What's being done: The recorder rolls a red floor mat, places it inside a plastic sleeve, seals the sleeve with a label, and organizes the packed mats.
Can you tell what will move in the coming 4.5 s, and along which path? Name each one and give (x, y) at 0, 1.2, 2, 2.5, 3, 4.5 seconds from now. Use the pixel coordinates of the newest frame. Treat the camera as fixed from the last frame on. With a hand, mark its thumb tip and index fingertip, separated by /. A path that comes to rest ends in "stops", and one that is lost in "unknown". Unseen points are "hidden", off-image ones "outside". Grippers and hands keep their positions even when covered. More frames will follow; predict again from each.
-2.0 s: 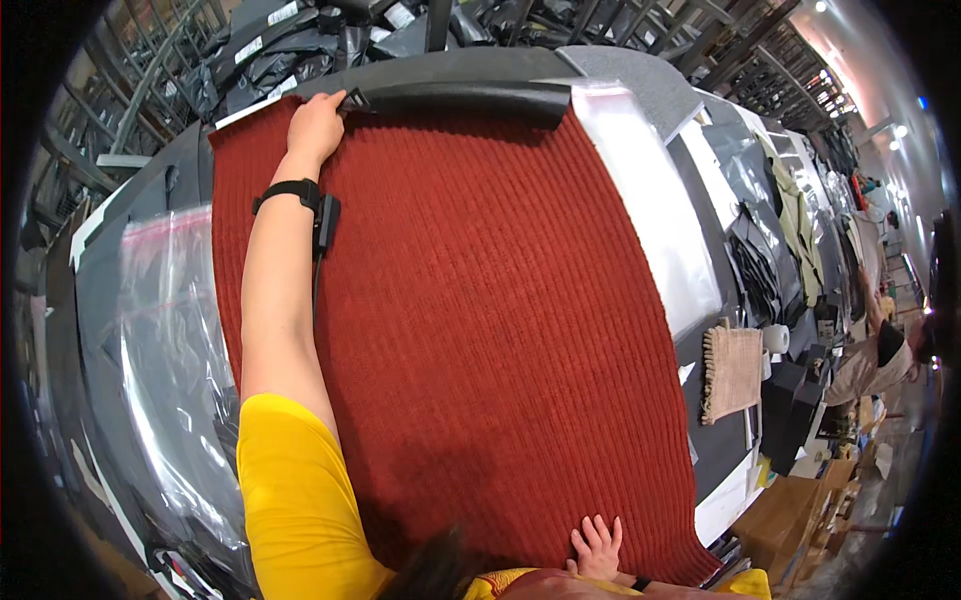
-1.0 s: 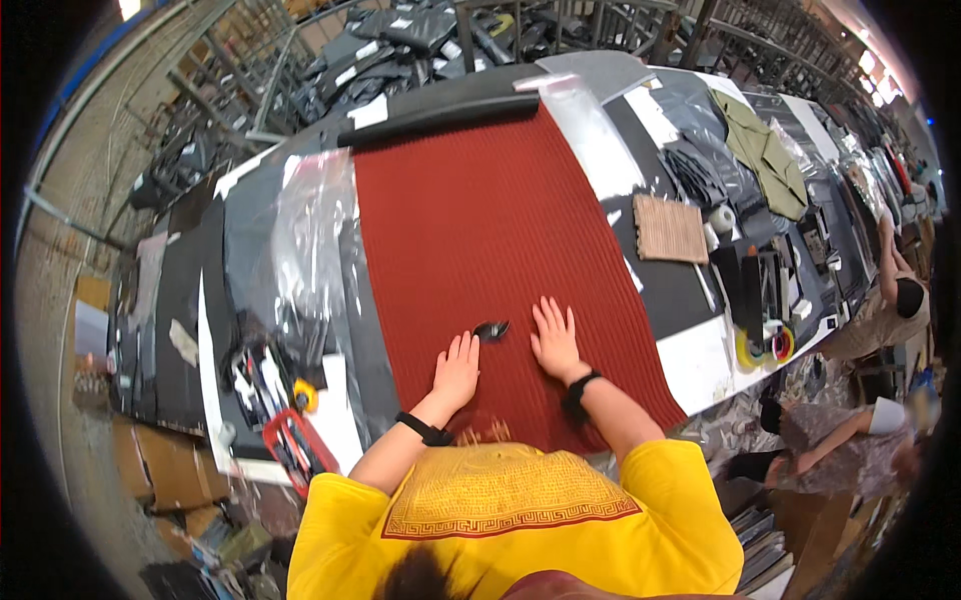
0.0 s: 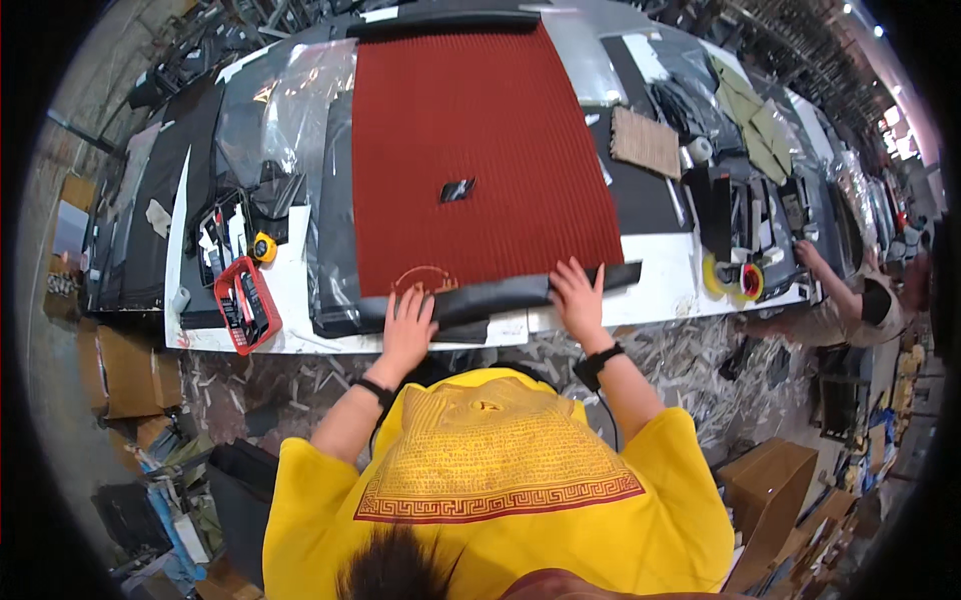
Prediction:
red ribbed floor mat with black backing: (478, 172) (465, 145) (469, 145) (469, 145) (460, 115) (465, 174)
small glossy black packet: (456, 190) (456, 190) (478, 201) hidden hidden (462, 210)
left hand: (432, 324)/(432, 301) (428, 256)/(431, 238) (465, 201)/(465, 199) (459, 207)/(457, 207) (453, 208)/(447, 173) (402, 295)/(410, 268)
right hand: (555, 296)/(554, 275) (511, 220)/(517, 194) (485, 241)/(486, 214) (480, 224)/(480, 197) (478, 179)/(479, 157) (553, 280)/(537, 251)

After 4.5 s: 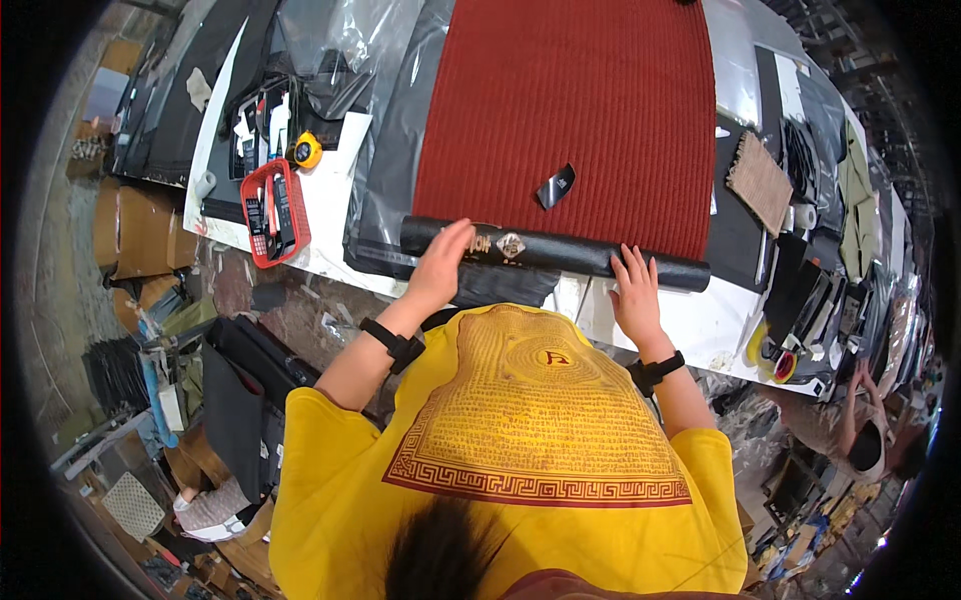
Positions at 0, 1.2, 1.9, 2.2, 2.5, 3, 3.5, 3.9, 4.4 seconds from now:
red ribbed floor mat with black backing: (568, 135) (588, 107) (597, 90) (590, 64) (605, 37) (605, 9) outside outside (570, 205)
small glossy black packet: (556, 186) (580, 188) hidden hidden hidden hidden hidden hidden hidden
left hand: (456, 255)/(476, 231) (569, 194)/(564, 183) (559, 184)/(561, 162) (544, 183)/(548, 136) (559, 137)/(566, 95) (570, 48)/(576, 10) (549, 1)/outside outside (485, 218)/(535, 202)
right hand: (617, 292)/(616, 258) (609, 212)/(609, 201) (584, 189)/(602, 158) (583, 187)/(597, 155) (609, 90)/(619, 73) (628, 33)/(636, 22) (645, 29)/outside outside (594, 279)/(605, 237)

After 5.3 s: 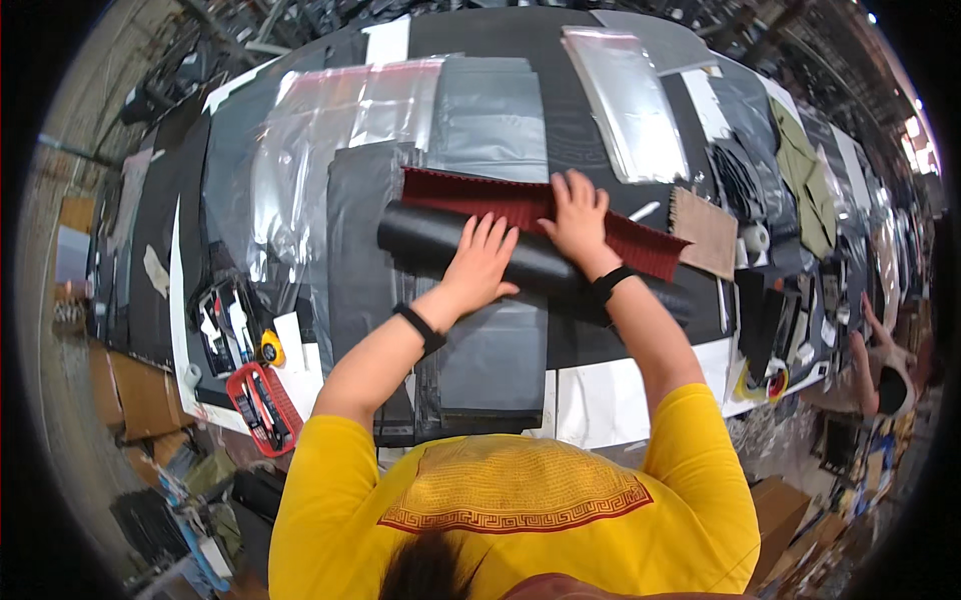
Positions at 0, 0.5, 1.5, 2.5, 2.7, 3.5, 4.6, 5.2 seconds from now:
red ribbed floor mat with black backing: (529, 247) (480, 210) (528, 350) (650, 422) (662, 432) (487, 354) (460, 284) (505, 310)
clear plastic sleeve: (330, 142) (330, 142) (360, 181) (449, 258) (487, 286) (490, 260) (438, 202) (527, 256)
left hand: (513, 286)/(513, 228) (542, 215)/(523, 177) (395, 265)/(387, 258) (515, 359)/(537, 350) (540, 399)/(565, 387) (361, 324)/(357, 324) (400, 313)/(409, 313) (457, 261)/(463, 261)
right hand: (544, 220)/(558, 177) (566, 248)/(569, 198) (558, 412)/(587, 384) (629, 485)/(669, 473) (640, 504)/(684, 492) (513, 392)/(530, 357) (497, 314)/(504, 269) (570, 315)/(557, 293)

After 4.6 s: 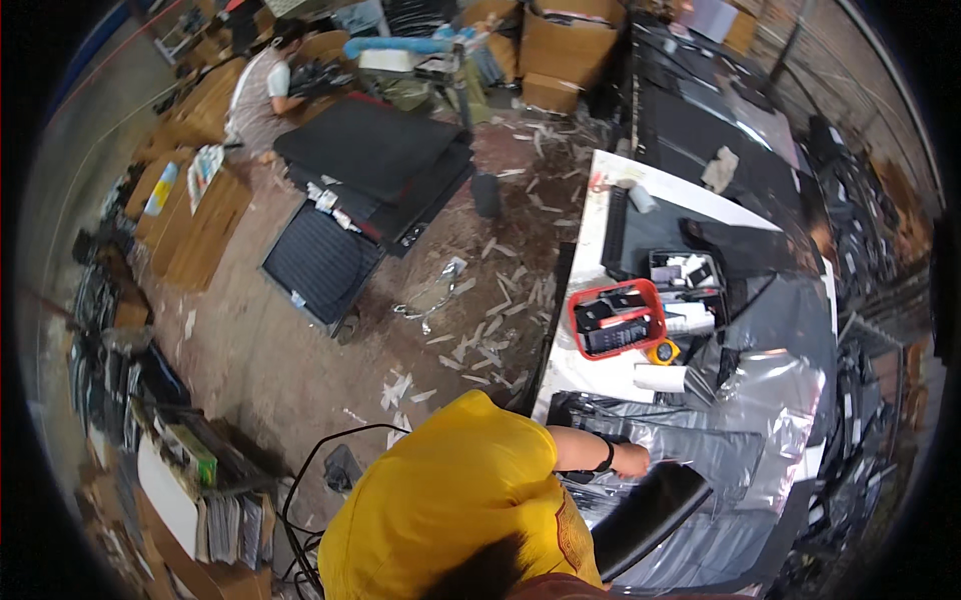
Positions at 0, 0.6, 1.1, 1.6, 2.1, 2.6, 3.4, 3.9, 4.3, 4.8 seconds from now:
red ribbed floor mat with black backing: (638, 520) (612, 556) (622, 577) (640, 575) (644, 576) outside (467, 540) (477, 553) (537, 533) hidden
clear plastic sleeve: (691, 502) (643, 564) (625, 588) (645, 581) (646, 576) outside (474, 540) (479, 554) (543, 536) hidden
gray plastic mailer bag: (713, 552) (713, 552) (713, 552) (713, 552) (713, 552) (713, 552) (647, 563) (636, 575) (662, 566) (625, 555)
left hand: (639, 473)/(634, 477) (666, 540)/(663, 543) (652, 533)/(668, 561) (706, 531)/(716, 511) (643, 562)/(624, 563) outside (575, 541)/(575, 542) (536, 527)/(531, 535) (589, 522)/(577, 527) (527, 469)/(530, 465)
right hand: (608, 545)/(635, 553) (584, 590)/(604, 584) (549, 593)/outside outside (619, 585)/(634, 596) outside (428, 548)/(435, 534) (462, 569)/(465, 550) (589, 572)/(594, 558) (487, 519)/(490, 516)

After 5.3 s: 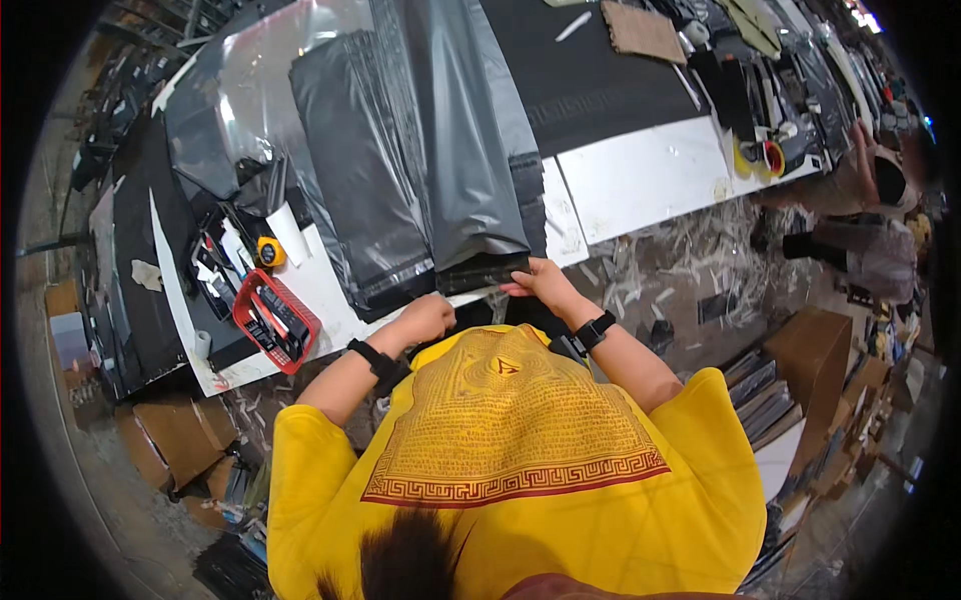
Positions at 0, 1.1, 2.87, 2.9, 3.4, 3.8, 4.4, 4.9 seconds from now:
gray plastic mailer bag: (466, 135) (465, 102) (455, 90) stops
white shipping label: hidden hidden (418, 176) (419, 176) (461, 237) (471, 268) (464, 132) (476, 111)
left hand: (454, 319)/(448, 324) (441, 214)/(435, 216) (439, 205)/(438, 171) (440, 205)/(438, 172) (454, 227)/(458, 215) (466, 234)/(475, 213) (448, 90)/(443, 90) (475, 82)/(470, 79)
right hand: (513, 273)/(507, 275) (522, 196)/(511, 193) (461, 211)/(461, 210) (462, 212)/(462, 211) (468, 212)/(468, 215) (488, 212)/(478, 219) (612, 263)/(617, 246) (456, 171)/(463, 124)

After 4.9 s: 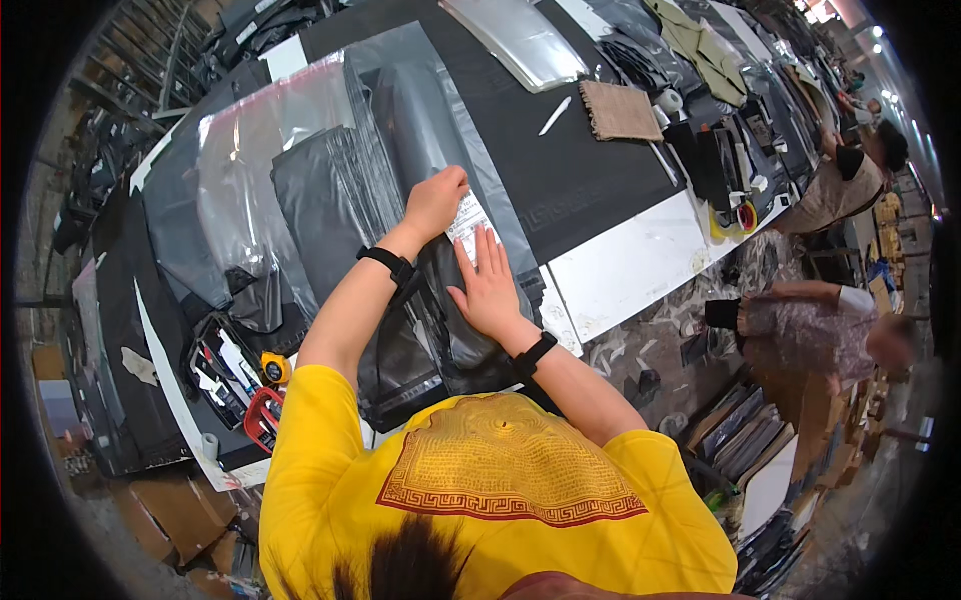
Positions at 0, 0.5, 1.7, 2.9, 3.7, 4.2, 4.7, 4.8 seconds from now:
left hand: (467, 188)/(461, 185) (458, 185)/(451, 182) (447, 208)/(433, 199) (433, 274)/(422, 242) (404, 374)/(394, 350) (417, 288)/(419, 276) (427, 218)/(421, 209) (427, 217)/(422, 213)
right hand: (454, 285)/(460, 239) (452, 292)/(450, 246) (484, 265)/(499, 238) outside outside outside (451, 177)/(430, 180) (437, 175)/(415, 177)

